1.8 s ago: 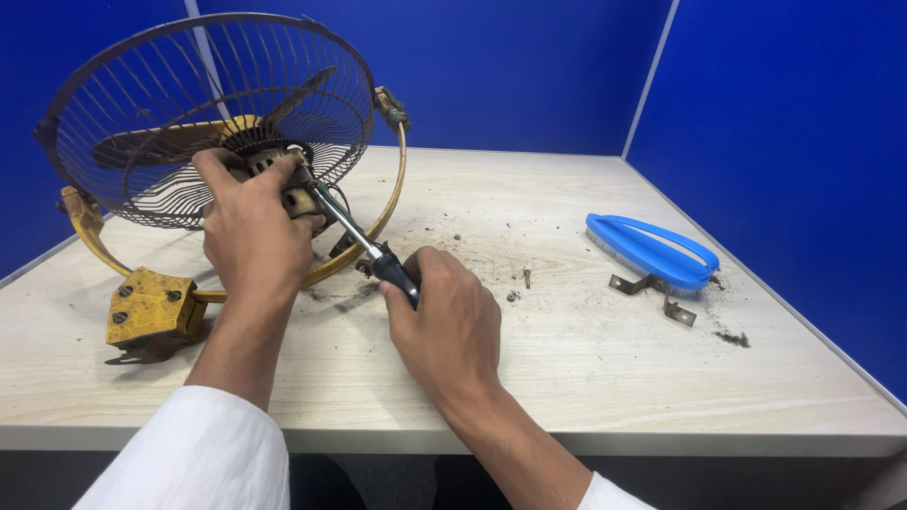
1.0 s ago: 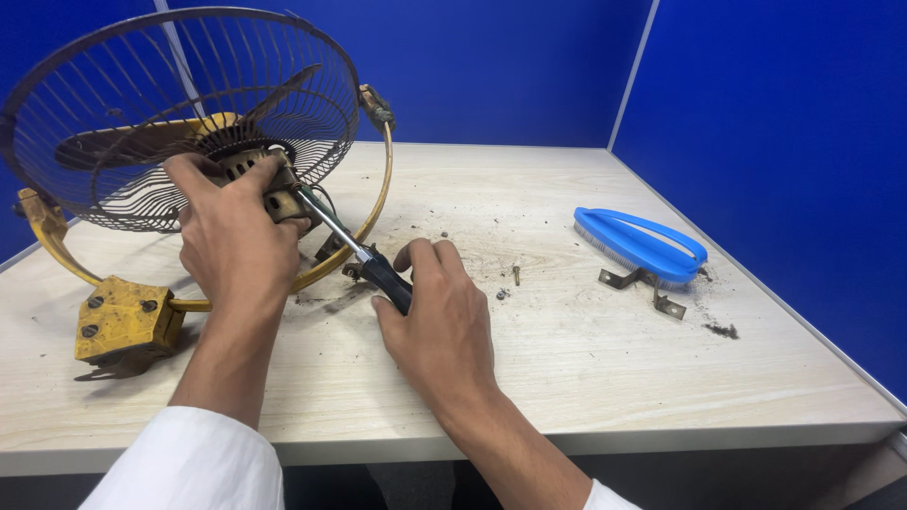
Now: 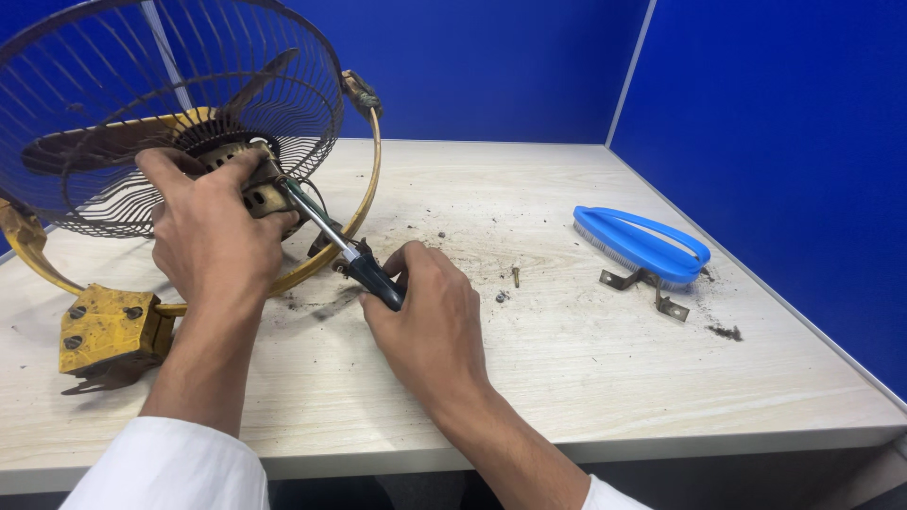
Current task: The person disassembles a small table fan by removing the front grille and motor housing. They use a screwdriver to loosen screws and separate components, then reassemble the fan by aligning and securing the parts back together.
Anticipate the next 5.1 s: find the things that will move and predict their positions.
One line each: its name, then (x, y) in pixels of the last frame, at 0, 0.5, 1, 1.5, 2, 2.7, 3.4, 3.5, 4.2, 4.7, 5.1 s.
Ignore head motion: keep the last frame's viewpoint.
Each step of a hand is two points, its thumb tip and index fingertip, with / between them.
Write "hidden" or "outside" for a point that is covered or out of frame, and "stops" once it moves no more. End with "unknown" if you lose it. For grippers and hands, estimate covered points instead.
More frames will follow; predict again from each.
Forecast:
black-handled screwdriver: (353, 256) (346, 260) (347, 260) (345, 262) (345, 258) (347, 257) (344, 257) (342, 260) (341, 274) stops
left hand: (299, 229)/(259, 167) (294, 224)/(255, 166) (291, 225)/(251, 165) (295, 227)/(254, 165) (290, 224)/(251, 166) (285, 233)/(251, 168) (243, 257)/(253, 161) (246, 253)/(265, 154) (238, 222)/(259, 169) (256, 247)/(261, 162) (263, 256)/(265, 168)

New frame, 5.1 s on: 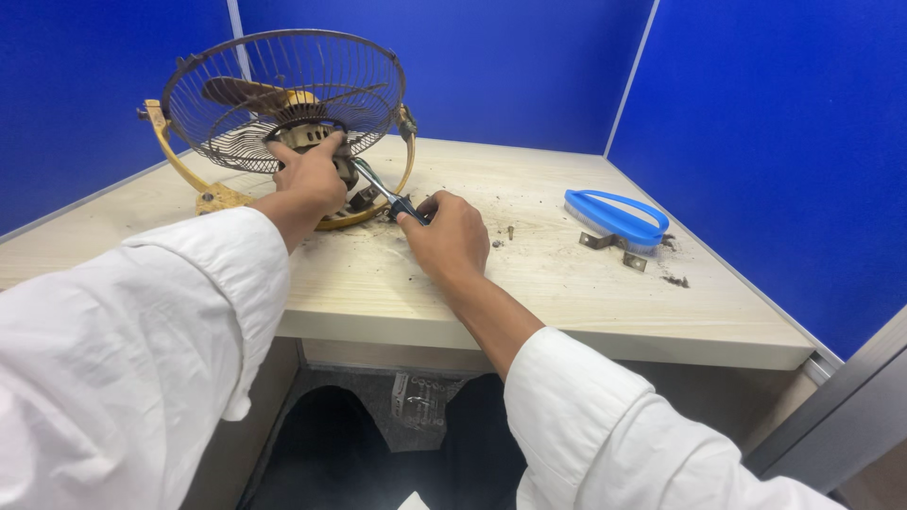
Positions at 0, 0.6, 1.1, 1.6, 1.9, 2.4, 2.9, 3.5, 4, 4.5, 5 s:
yellow table fan with wire grille: (299, 122) (306, 111) (311, 105) (303, 110) stops
black-handled screwdriver: (394, 201) (401, 188) (401, 187) (402, 186) (402, 188) (401, 189) (405, 185) (403, 187) stops
left hand: (330, 195)/(336, 133) (361, 164)/(340, 115) (362, 160)/(342, 113) (359, 161)/(337, 110) (357, 162)/(338, 111) stops

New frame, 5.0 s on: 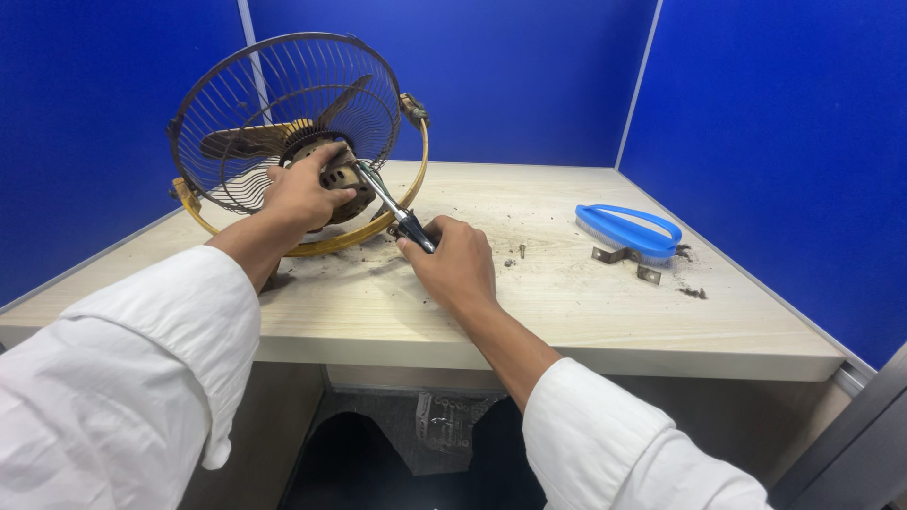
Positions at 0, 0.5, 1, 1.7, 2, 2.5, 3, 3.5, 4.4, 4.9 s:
left hand: (354, 194)/(337, 147) (354, 196)/(337, 148) (356, 197)/(339, 149) (357, 199)/(339, 149) (356, 201)/(341, 153) (355, 202)/(338, 149) (347, 214)/(341, 156) (346, 201)/(339, 156) (350, 196)/(340, 163) (360, 203)/(335, 173)

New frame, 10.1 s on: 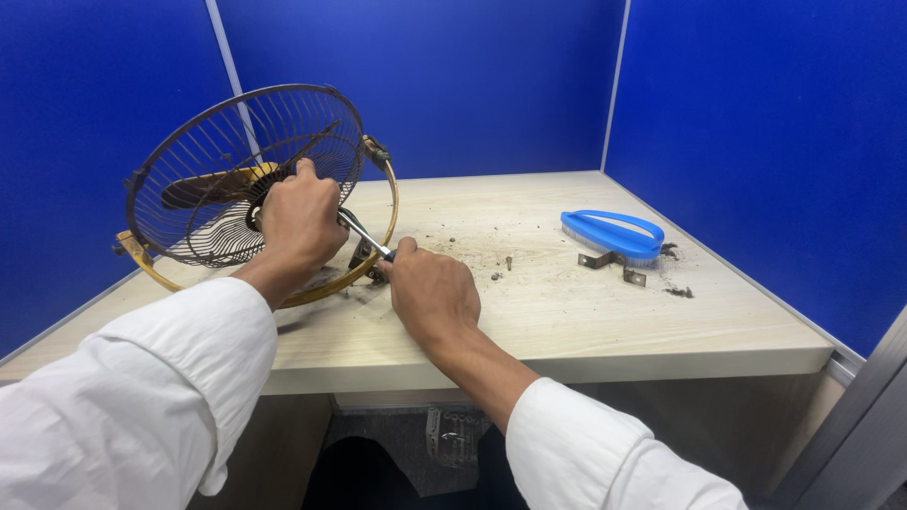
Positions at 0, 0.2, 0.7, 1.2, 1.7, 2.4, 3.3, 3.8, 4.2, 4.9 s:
yellow table fan with wire grille: (269, 188) (268, 189) (274, 200) (284, 202) (278, 202) (318, 206) (352, 207) stops
black-handled screwdriver: (385, 252) (383, 252) (388, 263) (403, 266) (405, 247) (509, 249) (547, 280) stops
small metal screw: (509, 262) (509, 262) (509, 262) (509, 262) (509, 262) (509, 262) (509, 262) (493, 269) (493, 252) (489, 240)
left hand: (332, 233)/(322, 216) (334, 236)/(321, 217) (326, 241)/(327, 227) (336, 248)/(323, 213) (315, 286)/(264, 217) (330, 278)/(297, 226) (369, 279)/(325, 222) (433, 294)/(394, 232) (408, 320)/(420, 240) (437, 284)/(433, 278)
right hand: (378, 264)/(409, 275) (379, 264)/(410, 278) (377, 272)/(408, 280) (408, 284)/(435, 280) (427, 256)/(451, 259) (544, 258)/(541, 253) (531, 267)/(510, 257) (507, 270)/(504, 266) (497, 255)/(499, 254) (496, 246)/(504, 246)

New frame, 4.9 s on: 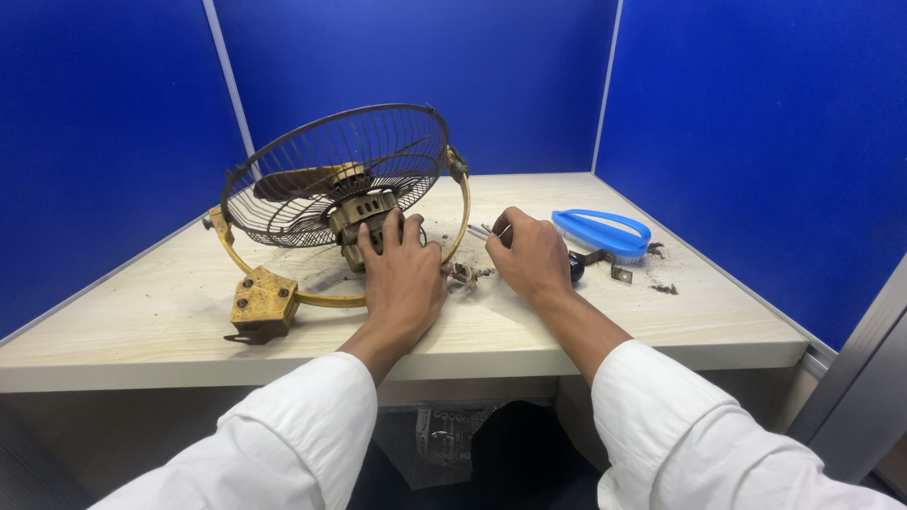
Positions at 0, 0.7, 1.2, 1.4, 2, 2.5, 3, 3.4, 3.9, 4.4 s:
yellow table fan with wire grille: (349, 195) (323, 194) (362, 153) (369, 153) (381, 149) (374, 151) (362, 148) (359, 153) (360, 156) (342, 152)
small metal screw: (486, 229) (483, 230) (465, 195) (461, 188) (446, 165) (433, 144) (411, 158) (415, 166) (422, 179) (428, 188)
left hand: (433, 273)/(428, 267) (388, 183)/(391, 192) (380, 115)/(388, 132) (375, 108)/(387, 115) (297, 121)/(311, 132) (251, 182)/(272, 195) (402, 206)/(350, 129) (408, 213)/(355, 132) (395, 231)/(363, 141) (376, 216)/(333, 136)
right hand: (491, 236)/(498, 237) (490, 238)/(497, 238) (472, 204)/(460, 205) (457, 201)/(436, 199) (453, 172)/(426, 170) (433, 152)/(421, 157) (412, 168)/(404, 173) (418, 177)/(409, 183) (425, 188)/(416, 189) (434, 191)/(418, 202)

